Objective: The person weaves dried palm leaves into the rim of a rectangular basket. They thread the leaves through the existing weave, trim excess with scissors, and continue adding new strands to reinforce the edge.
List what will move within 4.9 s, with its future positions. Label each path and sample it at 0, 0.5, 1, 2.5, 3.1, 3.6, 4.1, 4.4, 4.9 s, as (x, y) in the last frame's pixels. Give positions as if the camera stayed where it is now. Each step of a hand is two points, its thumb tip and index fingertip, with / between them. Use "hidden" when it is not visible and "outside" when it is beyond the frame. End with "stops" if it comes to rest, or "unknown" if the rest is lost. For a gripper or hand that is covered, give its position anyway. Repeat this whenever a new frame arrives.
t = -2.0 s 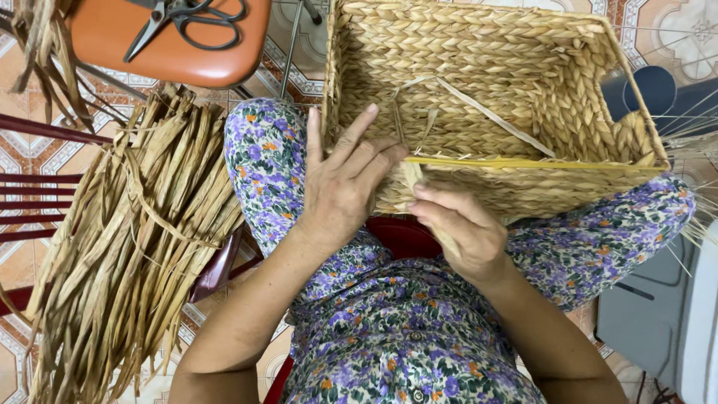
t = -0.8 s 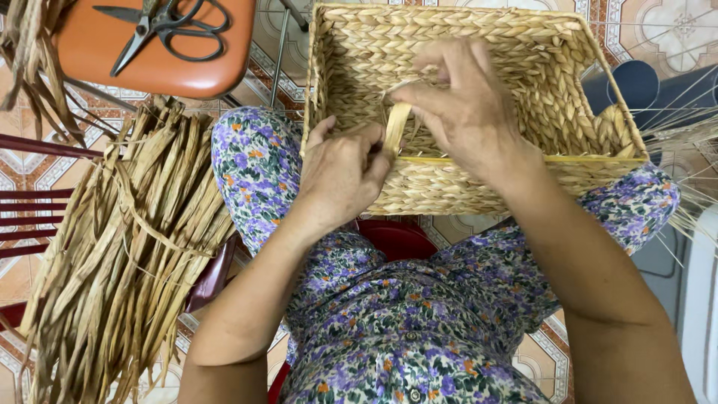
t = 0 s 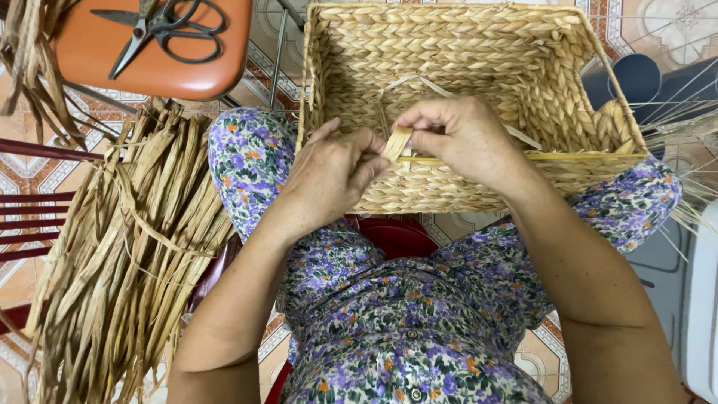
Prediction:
short dried leaf strip: (397, 143) (402, 139) (418, 173) (404, 148) (414, 161) (418, 161) (413, 167) (417, 144) (413, 135)
left hand: (385, 163)/(379, 152) (390, 140)/(379, 145) (385, 169)/(389, 155) (406, 172)/(403, 142) (403, 167)/(396, 155) (406, 152)/(396, 151) (393, 167)/(409, 161) (415, 167)/(403, 161) (389, 120)/(395, 115)
right hand: (406, 142)/(396, 131) (411, 177)/(411, 163) (451, 191)/(456, 190) (417, 137)/(411, 132) (427, 155)/(416, 154) (427, 180)/(431, 179) (414, 193)/(417, 199) (417, 120)/(423, 125) (406, 155)/(424, 162)

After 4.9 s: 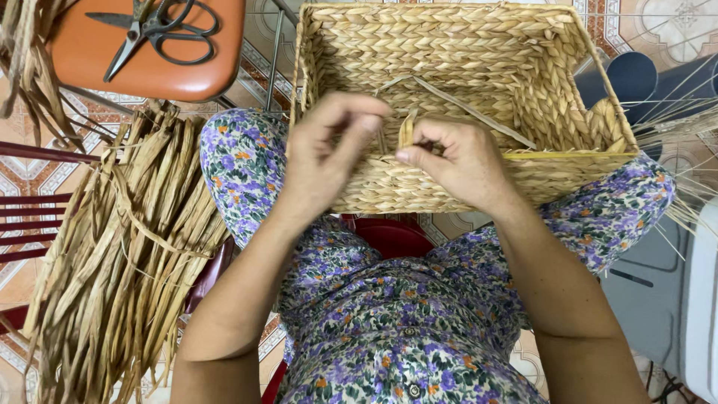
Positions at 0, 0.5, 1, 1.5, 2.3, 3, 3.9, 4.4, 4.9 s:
rectangular woven basket: (449, 107) (448, 106) (448, 106) (447, 108) (449, 108) (448, 106) (421, 109) (434, 104) (453, 105)
short dried leaf strip: (406, 134) (407, 134) (403, 152) (399, 155) (415, 163) (415, 158) hidden hidden hidden
left hand: (380, 119)/(386, 114) (392, 168)/(379, 148) (403, 171)/(391, 156) (400, 167)/(384, 144) (408, 153)/(400, 152) (394, 167)/(399, 158) (378, 174)/(375, 148) (128, 208)/(122, 199) (11, 27)/(9, 19)
right hand: (400, 154)/(418, 161) (407, 128)/(410, 109) (412, 143)/(402, 139) (403, 148)/(395, 142) (430, 184)/(426, 169) (429, 149)/(431, 147) (449, 119)/(446, 126) (501, 149)/(498, 135) (511, 138)/(505, 134)

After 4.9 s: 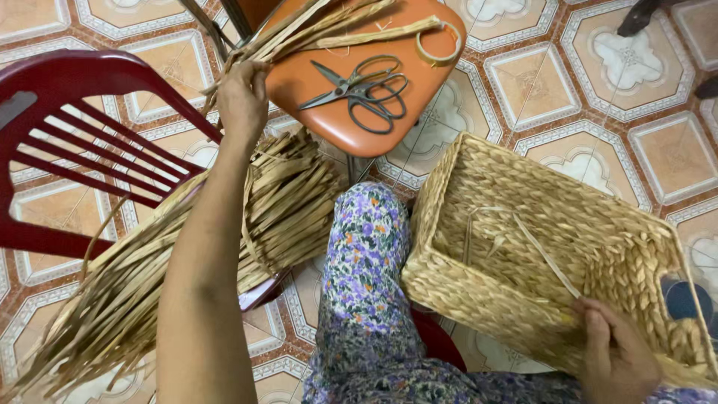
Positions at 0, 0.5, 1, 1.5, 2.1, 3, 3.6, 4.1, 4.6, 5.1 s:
rectangular woven basket: (547, 258) (552, 264) (552, 262) (554, 261) (562, 267) (554, 264) (552, 265) (565, 266) stops
long dried leaf strip: hidden hidden (300, 15) outside (412, 117) (251, 12) (349, 9) (412, 47) (351, 33) (537, 239)
large metal scissors with shiny blades: (351, 90) (351, 90) (351, 90) (351, 90) (351, 90) (351, 90) (351, 90) (359, 89) (369, 92) (422, 363)
left hand: (268, 55)/(269, 49) (287, 25)/(274, 14) outside outside (465, 201)/(461, 191) (267, 78)/(244, 74) (353, 69)/(340, 44) (370, 104)/(372, 62) (370, 88)/(369, 81) (394, 358)/(405, 340)
right hand: (594, 312)/(587, 305) (586, 314)/(584, 304) (576, 306)/(577, 298) (586, 303)/(582, 293) (497, 300)/(487, 297) (495, 323)/(482, 310) (491, 329)/(478, 317) (492, 340)/(481, 327) (490, 371)/(488, 356) (471, 389)/(472, 365)

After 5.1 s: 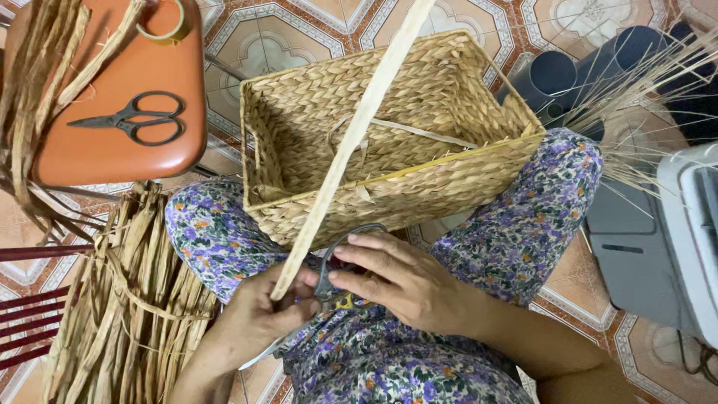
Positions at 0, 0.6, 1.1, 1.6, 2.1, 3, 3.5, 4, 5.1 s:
long dried leaf strip: (357, 129) (168, 328) (262, 306) (347, 285) (359, 274) (383, 271) (383, 273) (385, 272) (392, 273)
large metal scissors with shiny blades: (317, 301) (399, 236) (452, 179) (439, 174) (419, 211) (392, 229) (391, 229) (413, 220) (389, 232)
left hand: (315, 310)/(318, 289) (275, 283)/(300, 260) (400, 346)/(410, 314) (377, 222)/(385, 209) (367, 218)/(377, 208) (381, 216)/(376, 219) (385, 220)/(376, 224) (383, 221)/(389, 218) (382, 223)/(377, 226)
right hand: (361, 291)/(332, 276) (406, 269)/(384, 234) (417, 221)/(425, 179) (412, 204)/(423, 157) (404, 247)/(407, 194) (383, 260)/(380, 219) (387, 262)/(382, 228) (400, 249)/(399, 213) (386, 265)/(378, 229)

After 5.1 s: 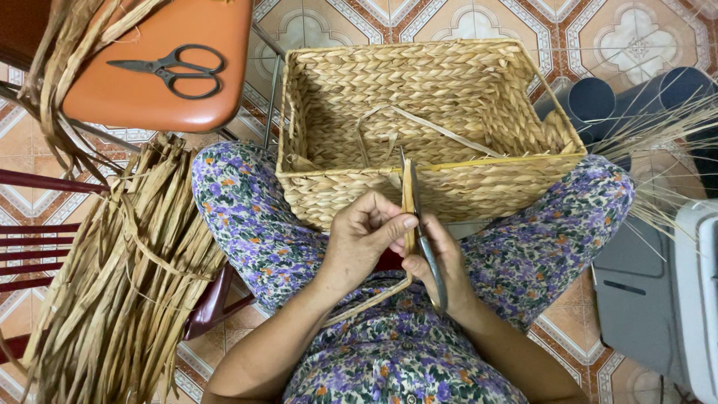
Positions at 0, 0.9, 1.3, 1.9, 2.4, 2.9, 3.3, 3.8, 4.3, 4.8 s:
long dried leaf strip: (408, 269) (403, 266) (376, 255) (363, 246) (404, 262) (521, 202) (539, 206) (504, 222) (533, 250) (543, 242)
large metal scissors with shiny blades: (420, 227) (428, 217) (359, 209) (352, 195) (326, 155) (149, 66) (160, 70) (161, 63) stops
left hand: (407, 219)/(401, 221) (416, 231)/(413, 230) (390, 205)/(390, 204) (389, 196)/(386, 189) (370, 139)/(374, 122) (143, 35)/(108, 9) (155, 57)/(101, 43) (349, 140)/(360, 108) (399, 253)/(403, 243) (424, 254)/(456, 216)
right hand: (405, 261)/(400, 225) (423, 252)/(413, 216) (412, 245)/(401, 219) (390, 270)/(362, 262) (421, 255)/(352, 261) (585, 229)/(591, 214) (617, 230)/(609, 223) (572, 234)/(564, 229) (462, 269)/(456, 257) (428, 242)/(445, 236)

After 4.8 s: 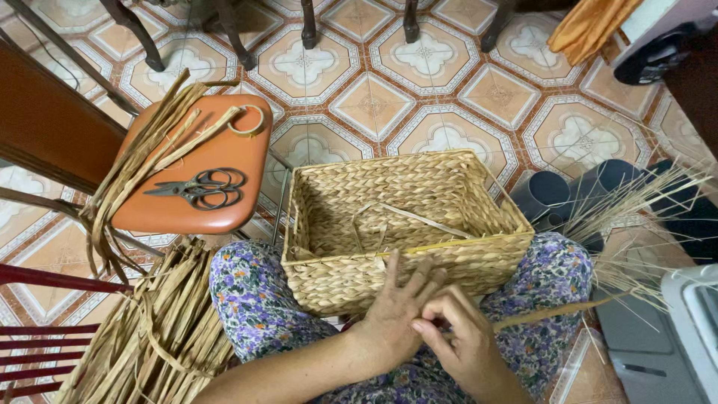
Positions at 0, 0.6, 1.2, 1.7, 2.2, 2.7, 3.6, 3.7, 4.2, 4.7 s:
long dried leaf strip: (522, 319) (526, 335) (504, 343) (459, 282) (450, 277) (449, 278) (455, 285) (451, 285) (423, 278) (455, 273)
left hand: (418, 340)/(443, 300) (418, 359)/(423, 351) (411, 354)/(410, 334) (373, 275)/(373, 265) (360, 280)/(374, 266) (379, 274)/(373, 266) (378, 273)/(373, 267) (377, 273)/(373, 266) (377, 272)/(372, 268) (375, 267)/(370, 262)
right hand: (418, 326)/(433, 319) (428, 358)/(438, 340) (433, 343)/(430, 338) (432, 280)/(434, 274) (422, 272)/(427, 267) (419, 273)/(429, 268) (411, 286)/(420, 270) (403, 291)/(407, 276) (392, 271)/(398, 256) (471, 284)/(464, 274)

